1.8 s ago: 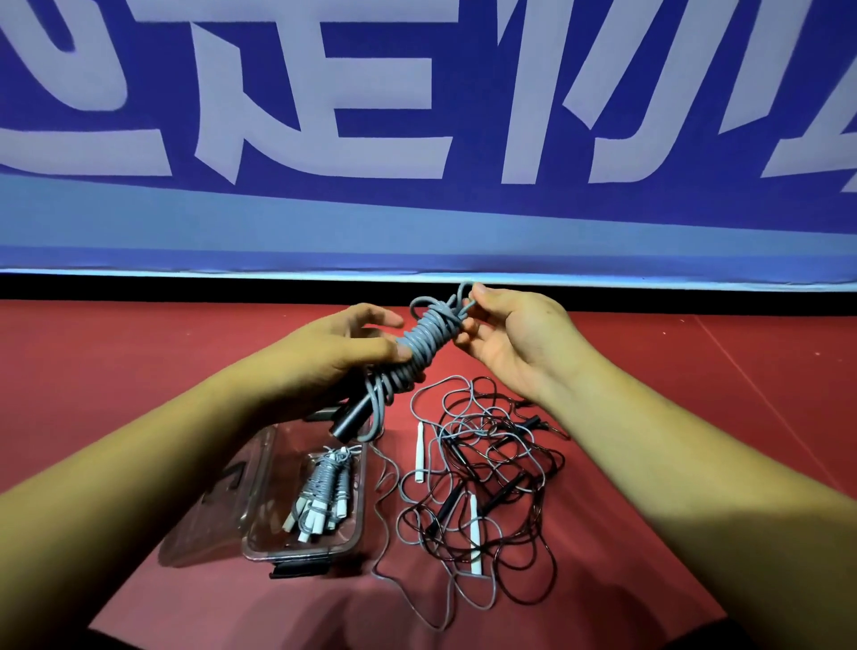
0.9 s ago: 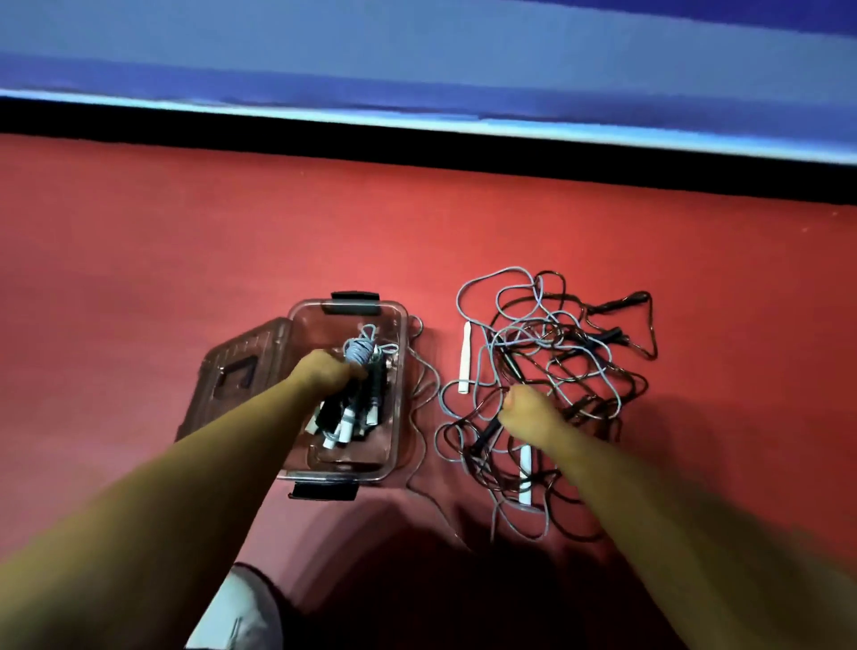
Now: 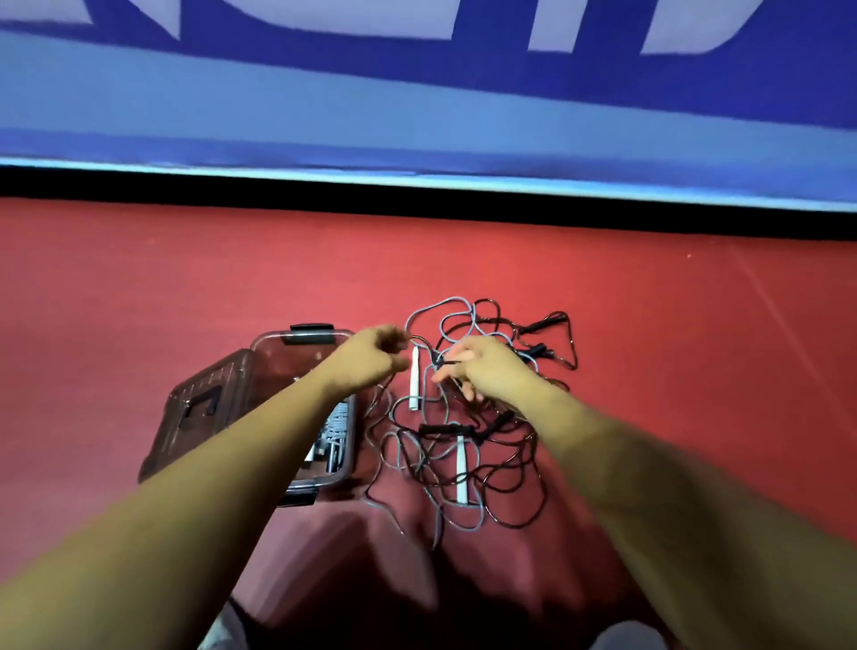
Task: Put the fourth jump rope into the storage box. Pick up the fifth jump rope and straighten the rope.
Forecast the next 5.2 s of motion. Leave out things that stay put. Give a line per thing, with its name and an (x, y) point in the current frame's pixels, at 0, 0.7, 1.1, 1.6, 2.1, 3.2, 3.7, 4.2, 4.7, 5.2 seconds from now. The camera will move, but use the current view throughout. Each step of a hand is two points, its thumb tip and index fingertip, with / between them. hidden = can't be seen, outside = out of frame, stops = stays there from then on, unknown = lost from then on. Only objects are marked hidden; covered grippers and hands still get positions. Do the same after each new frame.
black jump rope: (475, 426) (498, 399) (490, 375) (446, 220) (381, 213) (291, 254) (271, 213) (327, 287) (308, 235) (348, 262)
left hand: (410, 365)/(415, 344) (482, 298)/(473, 216) (538, 348)/(528, 248) (348, 290)/(352, 293) (295, 305)/(266, 330) (189, 224)/(224, 207) (324, 243)/(304, 273) (361, 309)/(380, 302) (263, 263)/(272, 254) (350, 259)/(344, 278)
right hand: (452, 374)/(448, 366) (540, 21)/(542, 15) (505, 97)/(492, 41) (577, 198)/(572, 217) (559, 163)/(548, 198) (421, 294)/(420, 330) (407, 333)/(412, 360) (404, 341)/(398, 369) (483, 338)/(490, 368) (426, 308)/(446, 347)

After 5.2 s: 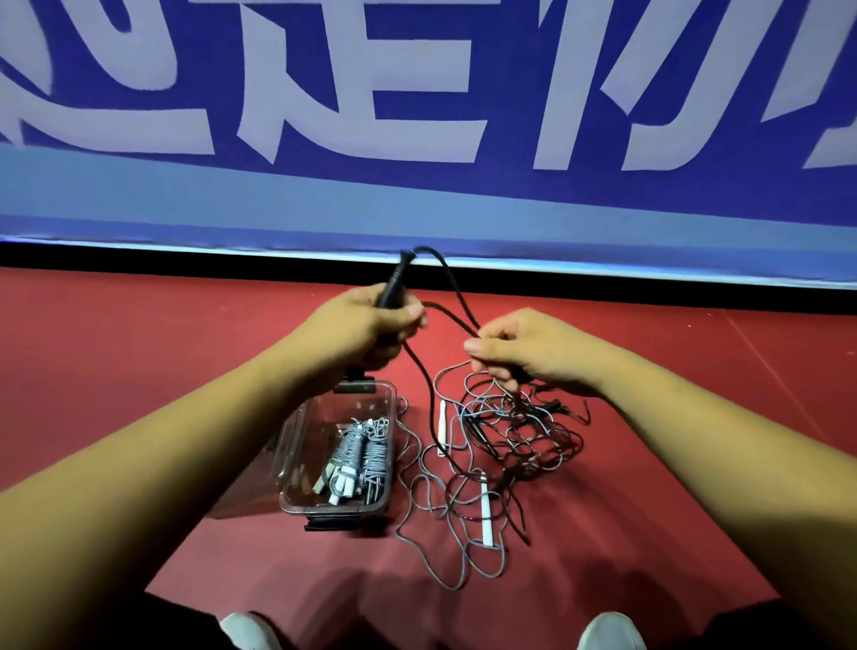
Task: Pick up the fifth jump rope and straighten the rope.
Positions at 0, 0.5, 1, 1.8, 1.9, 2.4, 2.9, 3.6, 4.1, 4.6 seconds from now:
black jump rope: (422, 315) (398, 334) (396, 335) (425, 363) (428, 366) (389, 326) (393, 325) (382, 322) (387, 319) (420, 329)
left hand: (418, 315)/(416, 325) (402, 311)/(411, 311) (344, 298)/(339, 309) (451, 356)/(460, 352) (455, 361)/(448, 372) (331, 318)/(331, 324) (394, 291)/(385, 306) (396, 289)/(408, 272) (367, 285)/(364, 296) (431, 313)/(419, 329)
right hand: (464, 346)/(476, 373) (441, 362)/(442, 384) (508, 381)/(523, 406) (442, 395)/(454, 409) (436, 387)/(439, 407) (488, 353)/(495, 371) (463, 362)/(480, 378) (437, 367)/(448, 396) (491, 377)/(498, 397) (451, 329)/(453, 349)

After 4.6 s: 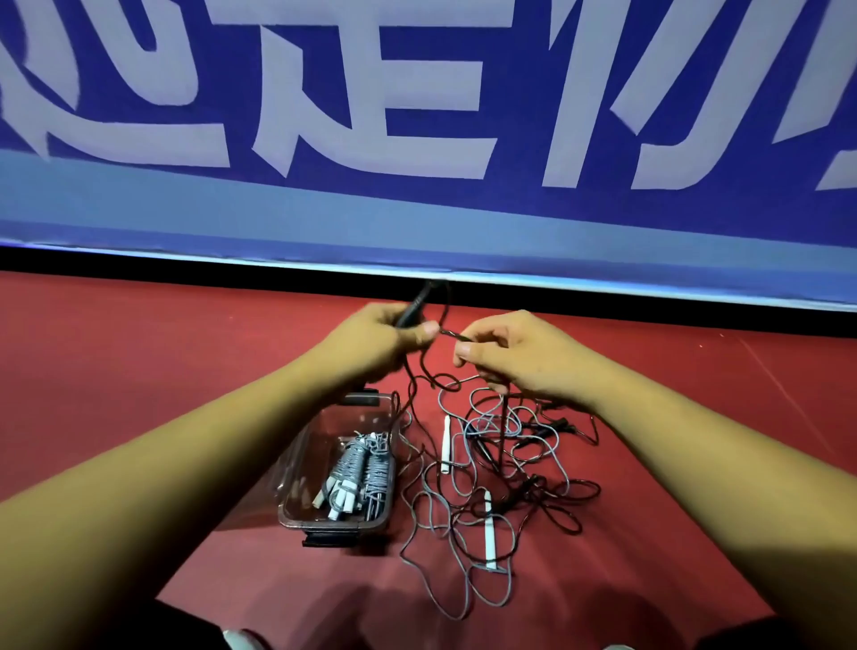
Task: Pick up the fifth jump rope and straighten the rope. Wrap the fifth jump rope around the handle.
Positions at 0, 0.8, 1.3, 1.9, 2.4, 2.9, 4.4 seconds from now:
black jump rope: (424, 342) (411, 327) (414, 358) (390, 351) (411, 346) (451, 363) (433, 368)
left hand: (436, 326)/(424, 343) (400, 298)/(392, 306) (424, 333)/(437, 330) (348, 309)/(358, 308) (368, 290)/(364, 307) (449, 339)/(437, 351) (459, 379)/(477, 378)
right hand: (456, 343)/(457, 363) (463, 351)/(475, 372) (440, 380)/(496, 388) (489, 354)/(502, 387) (492, 374)/(504, 391) (469, 321)/(467, 343) (469, 318)/(478, 334)

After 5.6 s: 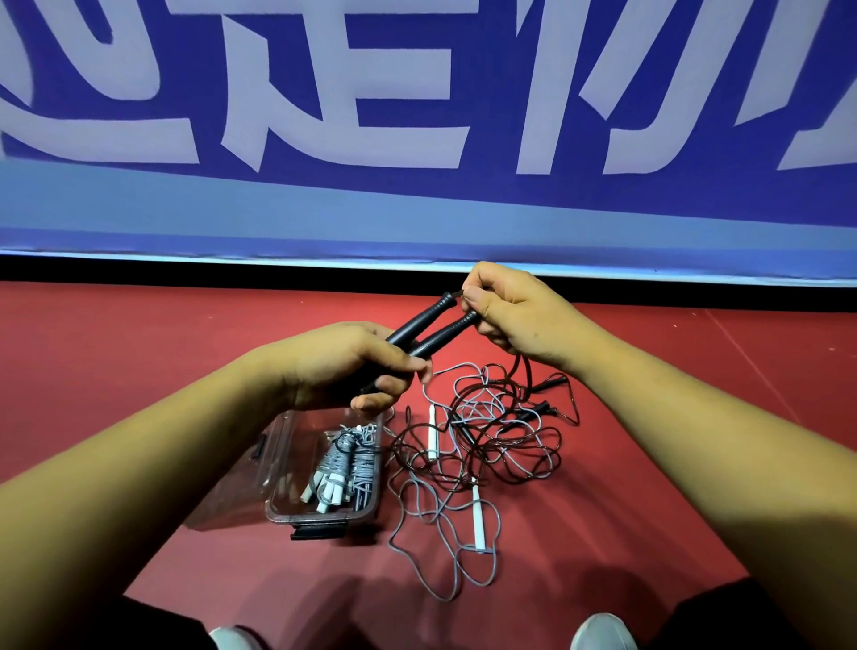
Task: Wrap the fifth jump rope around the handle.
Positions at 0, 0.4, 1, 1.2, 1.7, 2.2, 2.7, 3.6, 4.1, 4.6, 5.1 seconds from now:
black jump rope: (423, 339) (412, 338) (396, 317) (389, 278) (340, 274) (341, 279) (355, 288) (410, 329) (412, 323) (424, 376) (379, 270)
left hand: (423, 376)/(420, 386) (412, 369)/(399, 392) (404, 361)/(355, 347) (403, 312)/(361, 320) (344, 244)/(356, 278) (343, 244)/(375, 256) (369, 254)/(381, 285) (424, 356)/(430, 363) (437, 352)/(418, 359) (428, 420)/(401, 412) (392, 307)/(371, 295)
right hand: (466, 291)/(472, 309) (458, 300)/(470, 313) (458, 284)/(475, 305) (480, 257)/(483, 295) (424, 343)/(411, 373) (390, 353)/(382, 388) (365, 375)/(359, 412) (438, 329)/(475, 333) (462, 324)/(479, 330) (452, 333)/(455, 329) (450, 326)/(444, 350)

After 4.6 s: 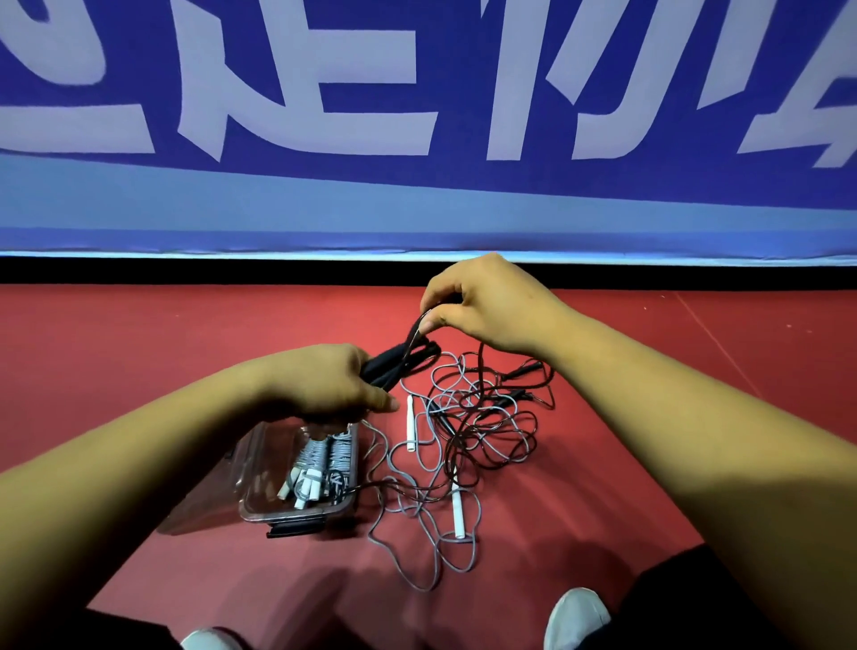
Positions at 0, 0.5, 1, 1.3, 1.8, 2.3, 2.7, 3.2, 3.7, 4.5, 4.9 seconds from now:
black jump rope: (391, 366) (342, 259) (323, 290) (390, 368) (383, 300) (332, 303) (396, 382) (392, 314) (343, 322) (379, 282) (331, 292)
left hand: (397, 410)/(369, 403) (356, 296)/(334, 285) (306, 308)/(300, 296) (387, 365)/(381, 354) (397, 331)/(386, 319) (325, 324)/(326, 303) (397, 406)/(386, 392) (404, 346)/(411, 288) (336, 343)/(331, 323) (387, 315)/(399, 255) (332, 317)/(322, 291)
right hand: (418, 321)/(421, 317) (418, 315)/(412, 339) (350, 378)/(352, 384) (389, 310)/(398, 329) (411, 330)/(408, 332) (387, 371)/(384, 379) (404, 332)/(407, 345) (417, 322)/(417, 335) (379, 365)/(401, 377) (417, 338)/(425, 335) (383, 347)/(391, 342)

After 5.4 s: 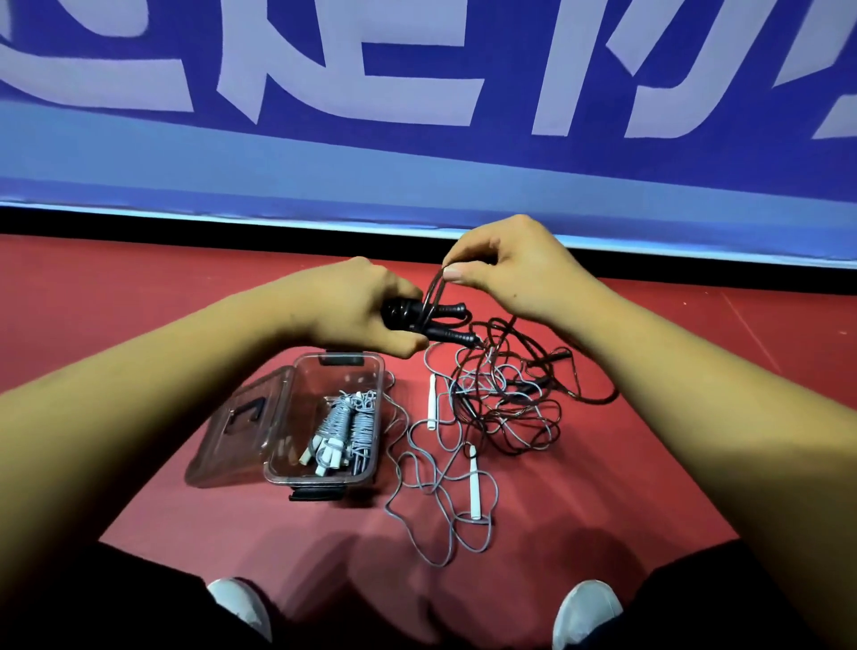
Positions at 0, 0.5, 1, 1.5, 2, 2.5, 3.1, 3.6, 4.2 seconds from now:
black jump rope: (415, 318) (398, 214) (358, 226) (389, 294) (427, 333) (368, 211) (284, 208) (290, 279) (413, 382)
left hand: (420, 344)/(400, 334) (404, 220)/(424, 186) (366, 250)/(356, 224) (384, 312)/(379, 296) (425, 356)/(419, 346) (388, 206)/(385, 208) (305, 227)/(280, 210) (277, 299)/(277, 281) (401, 397)/(389, 382)
right hand: (443, 271)/(441, 276) (423, 255)/(408, 263) (394, 272)/(391, 277) (405, 283)/(407, 307) (442, 281)/(457, 302) (416, 251)/(403, 268) (412, 314)/(405, 319) (412, 311)/(395, 312) (472, 252)/(464, 268)

